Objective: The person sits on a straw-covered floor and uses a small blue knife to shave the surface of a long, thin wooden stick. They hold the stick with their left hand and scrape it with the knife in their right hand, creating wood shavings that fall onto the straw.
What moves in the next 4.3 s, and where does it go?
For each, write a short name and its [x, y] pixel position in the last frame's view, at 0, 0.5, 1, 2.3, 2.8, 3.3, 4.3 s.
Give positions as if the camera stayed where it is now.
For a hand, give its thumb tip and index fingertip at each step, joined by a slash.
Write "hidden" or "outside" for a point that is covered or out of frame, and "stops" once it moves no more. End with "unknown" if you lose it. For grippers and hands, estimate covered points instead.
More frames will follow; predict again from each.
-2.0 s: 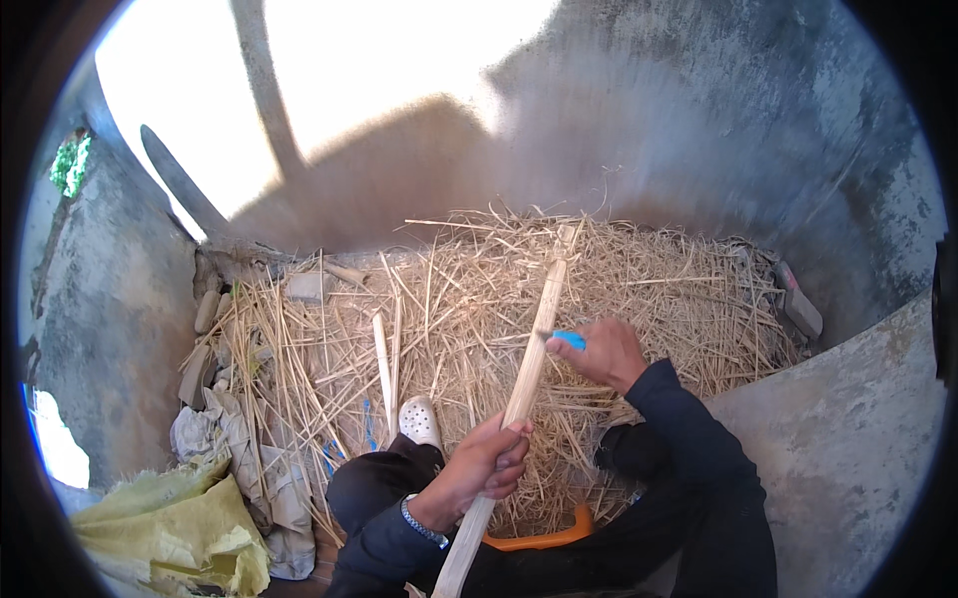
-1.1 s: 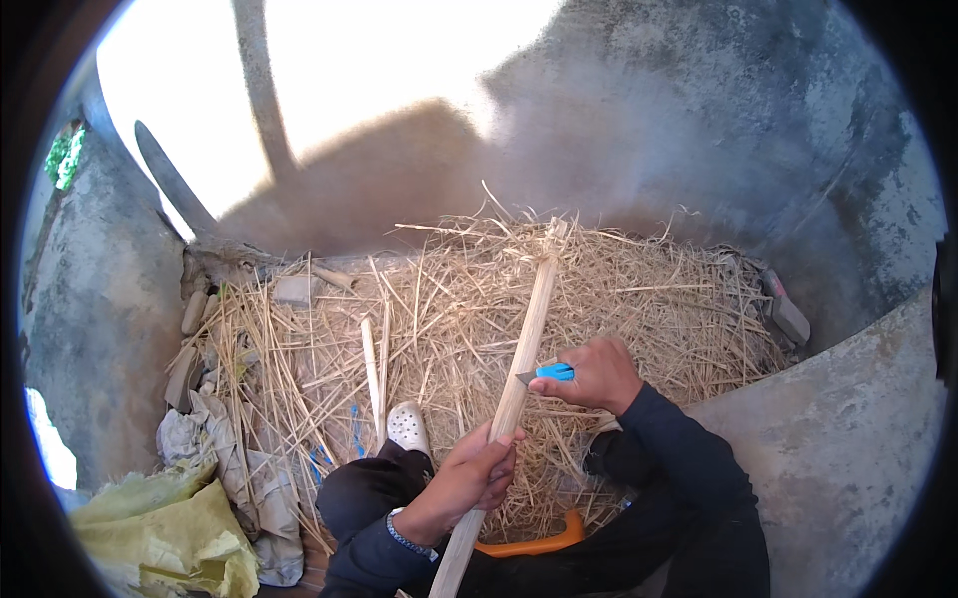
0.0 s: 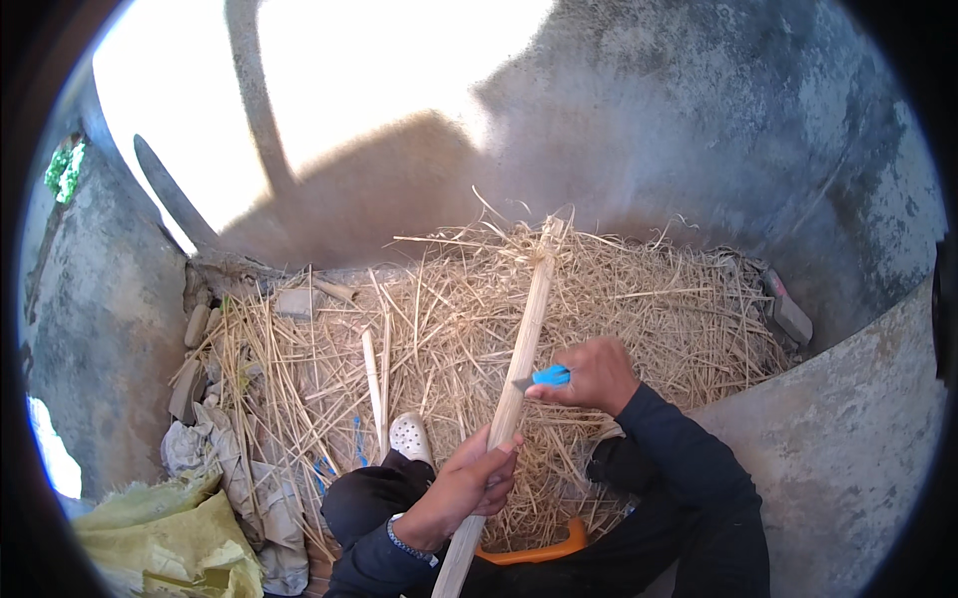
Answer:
long flat wooden stick: [510, 405] [515, 412] [519, 412] [502, 408] [508, 410] [517, 417] [497, 422]
small blue utility knife: [549, 377] [562, 347] [572, 326] [535, 402] [538, 390] [571, 332] [544, 380]
left hand: [511, 442]/[520, 444] [509, 451]/[518, 455] [519, 462]/[523, 465] [499, 452]/[509, 455] [506, 459]/[515, 463] [514, 464]/[521, 466] [496, 453]/[510, 454]
right hand: [534, 375]/[583, 367] [534, 368]/[574, 373] [548, 341]/[588, 355] [516, 418]/[562, 405] [524, 393]/[564, 391] [549, 344]/[590, 348] [516, 410]/[557, 405]

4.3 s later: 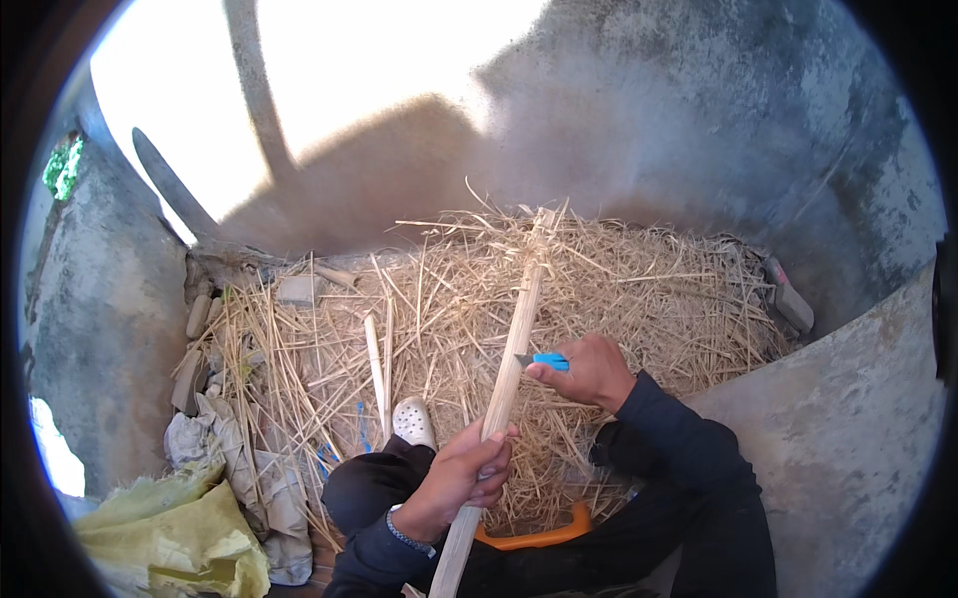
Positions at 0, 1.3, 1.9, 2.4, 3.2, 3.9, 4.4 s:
long flat wooden stick: [501, 402] [522, 416] [501, 404] [507, 409] [505, 413] [505, 404] [517, 407]
small blue utility knife: [548, 360] [584, 300] [539, 379] [555, 340] [560, 362] [541, 363] [564, 322]
left hand: [501, 433]/[515, 434] [528, 443]/[538, 440] [510, 437]/[519, 425] [518, 440]/[523, 426] [507, 434]/[522, 426] [507, 439]/[523, 428] [522, 446]/[531, 430]
right hand: [520, 390]/[561, 386] [574, 279]/[605, 316] [519, 398]/[564, 381] [532, 356]/[574, 347] [539, 370]/[585, 380] [524, 373]/[564, 380] [540, 332]/[581, 347]

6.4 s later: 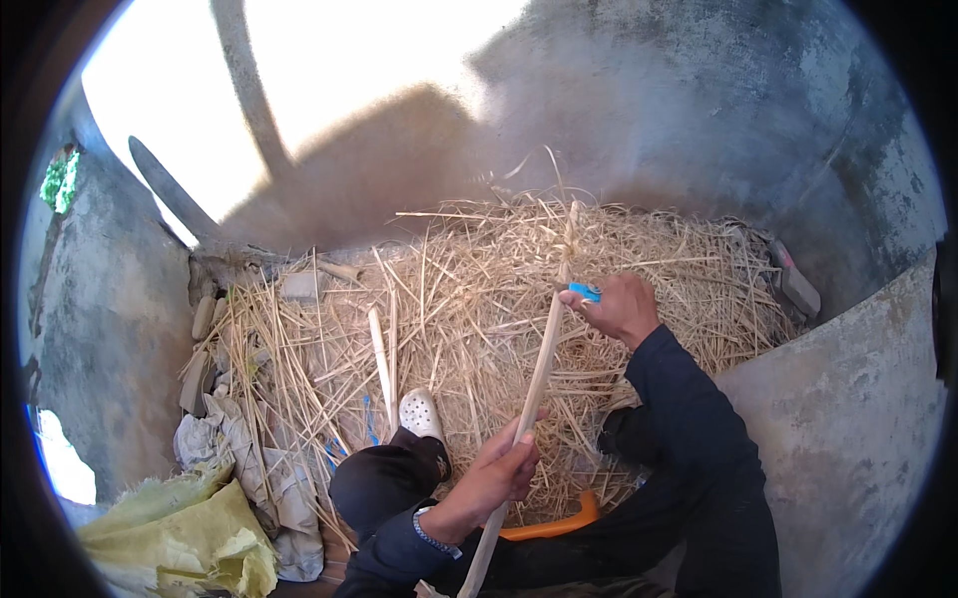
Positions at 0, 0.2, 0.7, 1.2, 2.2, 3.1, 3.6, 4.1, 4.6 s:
long flat wooden stick: [534, 398] [519, 395] [539, 398] [526, 405] [528, 376] [566, 384] [533, 371] [526, 372] [521, 376]
small blue utility knife: [584, 292] [546, 363] [589, 282] [591, 300] [554, 359] [626, 253] [566, 351] [562, 334] [544, 366]
left hand: [529, 433]/[542, 413] [523, 431]/[534, 411] [539, 442]/[549, 420] [526, 415]/[544, 399] [533, 388]/[551, 385] [571, 406]/[583, 395] [537, 384]/[550, 368] [529, 394]/[528, 365] [526, 400]/[527, 372]
right hand: [555, 311]/[602, 313] [531, 370]/[574, 362] [567, 289]/[606, 292] [583, 282]/[613, 328] [538, 364]/[572, 355] [599, 258]/[637, 273] [547, 366]/[592, 359] [535, 355]/[579, 349] [528, 375]/[567, 364]

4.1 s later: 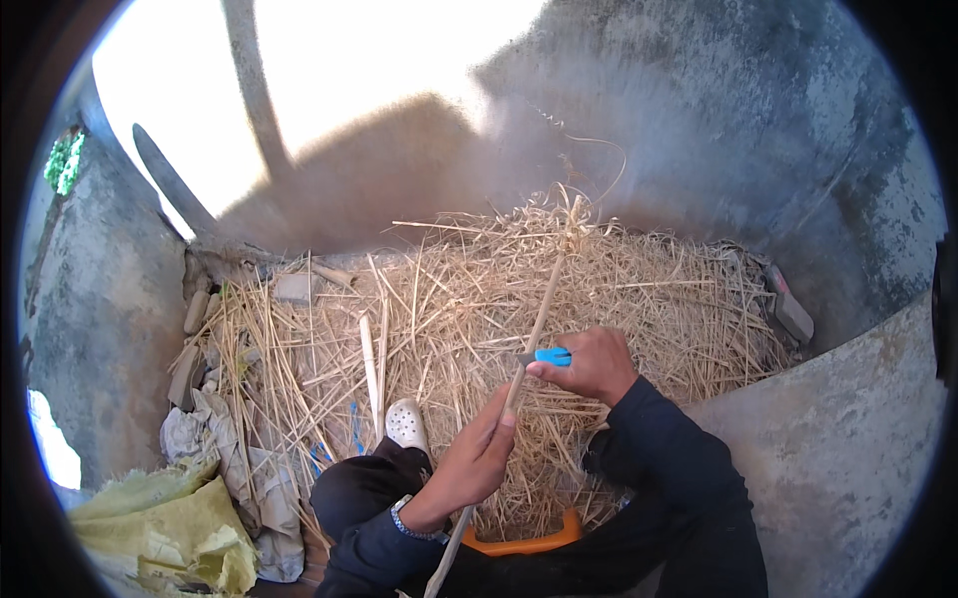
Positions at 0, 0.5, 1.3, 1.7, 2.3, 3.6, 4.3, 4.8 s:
long flat wooden stick: [513, 393] [508, 396] [516, 403] [533, 407] [512, 407] [504, 396] stops
small blue utility knife: [551, 356] [532, 387] [552, 343] [599, 279] [561, 335] [538, 376] [544, 366] [555, 345]
left hand: [515, 416]/[515, 385] [511, 421]/[514, 392] [518, 430]/[521, 396] [535, 432]/[538, 403] [508, 405]/[528, 388] [499, 410]/[525, 395] [502, 417]/[527, 405] [507, 421]/[527, 406]
right hand: [523, 377]/[568, 371] [515, 395]/[556, 385] [533, 356]/[566, 351] [579, 284]/[616, 307] [535, 353]/[580, 363] [526, 371]/[565, 378] [529, 366]/[568, 375] [528, 365]/[566, 367]

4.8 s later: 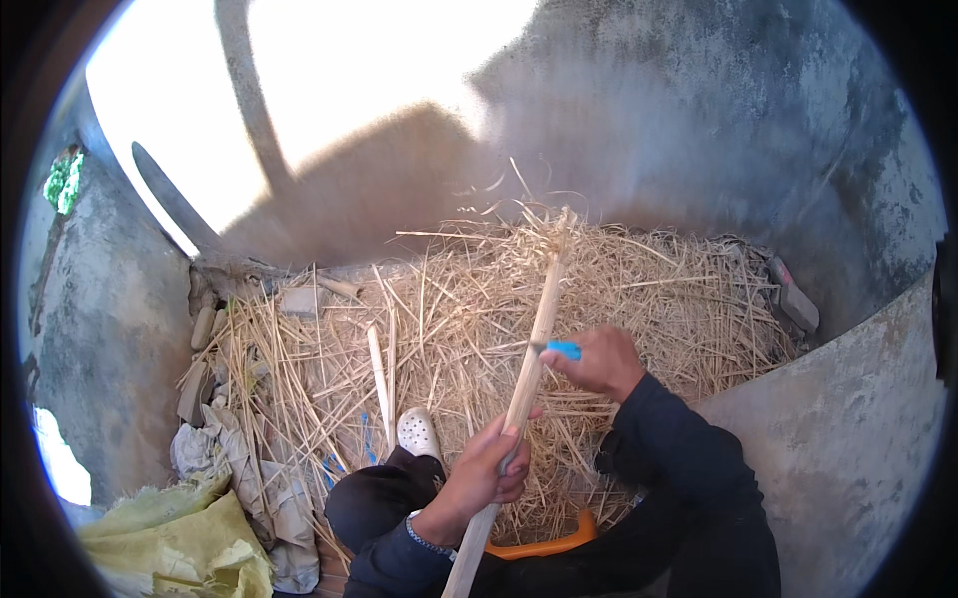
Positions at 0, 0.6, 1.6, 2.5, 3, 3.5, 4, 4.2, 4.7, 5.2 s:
long flat wooden stick: [521, 402] [541, 413] [523, 397] [549, 406] [531, 402] [566, 407] [521, 396] [518, 401] [540, 406] [546, 409]
small blue utility knife: [561, 348] [610, 289] [558, 376] [612, 274] [576, 334] [634, 275] [580, 339] [553, 393] [606, 295] [613, 284]
left hand: [517, 425]/[537, 410] [539, 434]/[560, 418] [512, 422]/[540, 441] [533, 423]/[558, 446] [510, 415]/[514, 447] [537, 445]/[542, 481] [507, 417]/[520, 449] [498, 418]/[513, 451] [512, 432]/[523, 468] [521, 440]/[529, 473]
right hand: [535, 369]/[573, 369] [587, 289]/[625, 308] [540, 381]/[583, 376] [605, 267]/[624, 314] [548, 364]/[587, 362] [614, 273]/[641, 298] [582, 316]/[597, 364] [539, 395]/[574, 389] [572, 319]/[605, 328] [576, 305]/[607, 320]

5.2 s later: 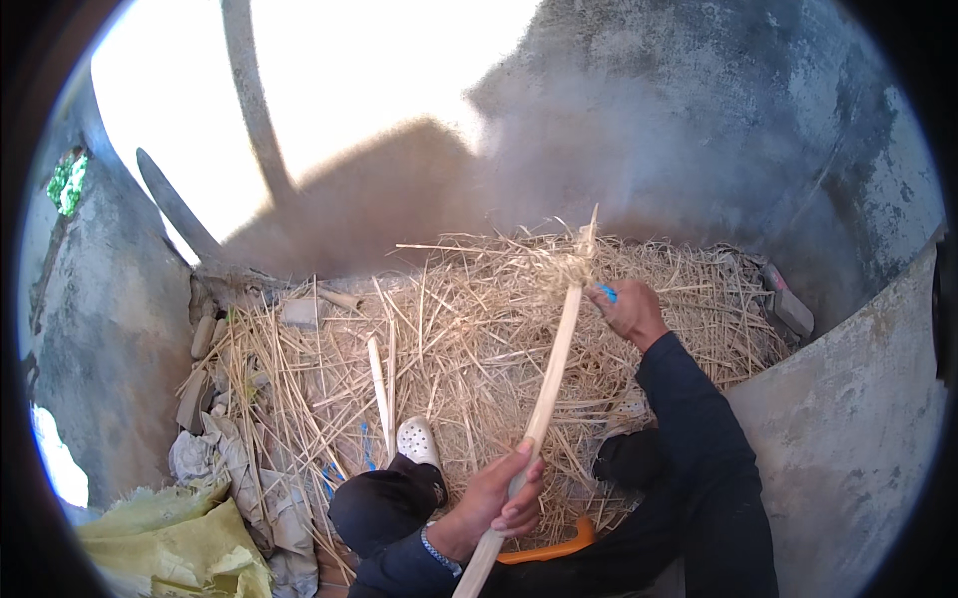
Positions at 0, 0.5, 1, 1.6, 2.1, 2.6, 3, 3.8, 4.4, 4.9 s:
long flat wooden stick: [543, 410] [553, 410] [519, 394] [521, 395] [544, 406] [541, 405] [517, 398] [520, 395] [535, 409] [512, 397]
small blue utility knife: [608, 293] [620, 289] [567, 360] [560, 368] [596, 312] [605, 316] [557, 378] [553, 387] [604, 308] [546, 390]
left hand: [520, 439]/[528, 470] [536, 447]/[545, 477] [501, 435]/[515, 466] [508, 439]/[520, 470] [523, 451]/[531, 483] [519, 443]/[528, 474] [500, 435]/[514, 466] [504, 442]/[514, 474] [520, 449]/[528, 478] [499, 444]/[512, 469]
right hand: [572, 313]/[602, 328] [605, 282]/[625, 317] [543, 380]/[583, 373] [543, 384]/[581, 371] [576, 319]/[607, 322] [603, 284]/[614, 341] [534, 400]/[578, 387] [540, 381]/[575, 370] [578, 314]/[611, 327] [529, 399]/[571, 386]

